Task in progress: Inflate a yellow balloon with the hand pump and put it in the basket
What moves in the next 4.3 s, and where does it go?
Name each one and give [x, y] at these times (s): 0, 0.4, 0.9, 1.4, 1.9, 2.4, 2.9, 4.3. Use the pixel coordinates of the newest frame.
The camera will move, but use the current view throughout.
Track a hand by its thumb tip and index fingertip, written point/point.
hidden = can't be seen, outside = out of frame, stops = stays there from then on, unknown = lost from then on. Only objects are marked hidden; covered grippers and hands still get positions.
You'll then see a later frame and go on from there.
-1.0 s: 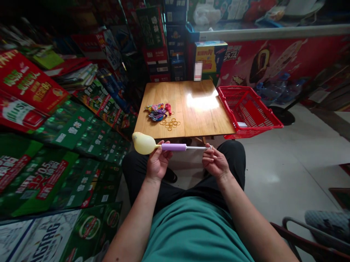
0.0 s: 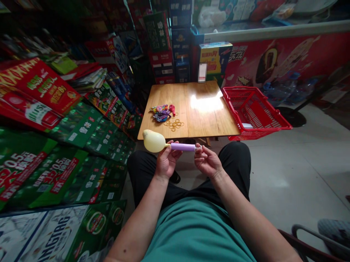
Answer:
yellow balloon: [154, 141] [153, 143] [149, 143] [145, 143] [144, 140] [147, 139] [149, 141] [141, 137]
purple hand pump: [183, 147] [184, 147] [180, 146] [176, 145] [176, 144] [180, 143] [183, 144] [175, 140]
left hand: [169, 146]/[171, 142] [169, 147]/[171, 142] [167, 146]/[169, 141] [164, 145]/[166, 140] [163, 144]/[165, 139] [165, 144]/[167, 139] [169, 144]/[170, 139] [163, 142]/[164, 137]
right hand: [201, 146]/[199, 145] [203, 147]/[202, 145] [208, 147]/[207, 145] [209, 146]/[208, 144] [209, 144]/[207, 142] [207, 144]/[204, 142] [203, 143]/[200, 142] [208, 140]/[206, 138]

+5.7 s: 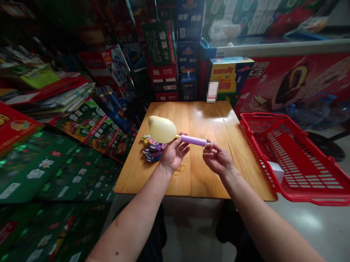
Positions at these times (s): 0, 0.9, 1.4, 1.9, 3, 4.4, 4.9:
yellow balloon: [162, 130] [160, 132] [151, 129] [153, 128] [153, 131] [156, 132] [152, 135]
purple hand pump: [194, 140] [192, 141] [183, 137] [185, 139] [185, 142] [186, 146] [184, 145]
left hand: [180, 140]/[181, 136] [177, 138]/[180, 133] [171, 136]/[173, 132] [172, 137]/[174, 132] [171, 139]/[174, 134] [173, 142]/[175, 138] [171, 141]/[172, 137]

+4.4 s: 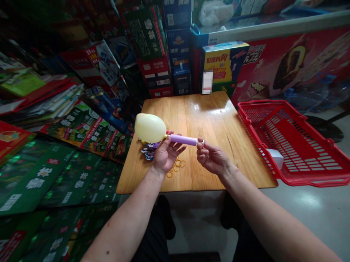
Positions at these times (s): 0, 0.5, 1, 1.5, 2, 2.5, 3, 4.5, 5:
yellow balloon: [150, 128] [146, 131] [139, 132] [136, 128] [135, 125] [138, 125] [143, 126] [142, 125] [139, 129]
purple hand pump: [183, 140] [181, 138] [177, 136] [175, 133] [174, 132] [176, 134] [181, 135] [179, 137] [179, 137]
left hand: [169, 136]/[171, 132] [167, 136]/[168, 132] [164, 136]/[166, 132] [162, 134]/[164, 130] [162, 133]/[163, 129] [162, 133]/[163, 129] [165, 132]/[167, 128] [165, 135]/[167, 130] [163, 134]/[164, 129]
right hand: [204, 141]/[203, 138] [207, 140]/[206, 137] [210, 138]/[209, 135] [210, 137]/[210, 134] [210, 135]/[208, 133] [209, 134]/[207, 133] [205, 136]/[203, 134] [200, 138]/[198, 137] [202, 136]/[200, 135]

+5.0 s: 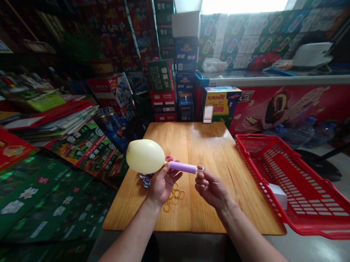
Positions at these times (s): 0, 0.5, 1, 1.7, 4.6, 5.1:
yellow balloon: [145, 156] [141, 158] [137, 155] [142, 152] [165, 161] [166, 162]
purple hand pump: [183, 167] [180, 164] [175, 160] [179, 163] [193, 165] [193, 165]
left hand: [167, 163]/[169, 158] [166, 162]/[168, 157] [164, 161]/[164, 156] [165, 161]/[167, 157] [183, 175]/[185, 172] [185, 176]/[187, 173]
right hand: [205, 168]/[203, 167] [209, 167]/[207, 165] [212, 165]/[210, 163] [208, 166]/[207, 164] unknown

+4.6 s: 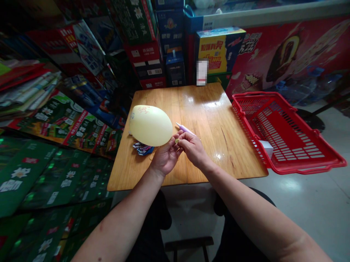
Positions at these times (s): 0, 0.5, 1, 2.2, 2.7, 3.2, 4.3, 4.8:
yellow balloon: [151, 125] [152, 127] [148, 127] [149, 132] [157, 169] [164, 245] [99, 250] [120, 247]
left hand: [174, 138]/[176, 135] [176, 139]/[177, 136] [172, 138]/[174, 135] [171, 145]/[174, 140] [171, 220]/[174, 210] [169, 234]/[175, 209] [88, 229]/[99, 212] [115, 220]/[124, 207]

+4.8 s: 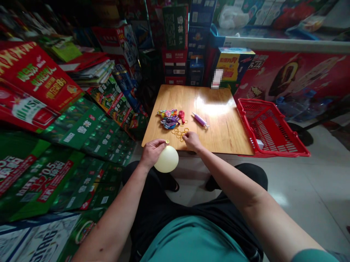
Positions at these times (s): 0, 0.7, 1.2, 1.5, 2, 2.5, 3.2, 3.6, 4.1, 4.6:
yellow balloon: [167, 159] [181, 172] [182, 168] [183, 170] [180, 178] [178, 177] [182, 177] [181, 177] [179, 179] [178, 179]
yellow rubber band: [183, 136] [187, 149] [183, 151] [185, 151] [184, 154] [180, 154] [184, 157] [188, 156] [187, 158] [191, 155]
left hand: [168, 143]/[168, 143] [186, 152]/[185, 151] [183, 148]/[178, 143] [183, 153]/[182, 149] [186, 158]/[184, 155] [186, 157]/[182, 154] [178, 154]/[178, 153] [189, 160]/[189, 159] [187, 161]/[189, 159] [185, 159]/[184, 158]
right hand: [184, 137]/[184, 140] [187, 146]/[190, 149] [185, 153]/[188, 153] [186, 153]/[190, 153] [184, 153]/[189, 153] [182, 157]/[184, 159] [191, 158]/[196, 158] [186, 154]/[191, 156] [186, 154]/[191, 157] [183, 155]/[187, 158]

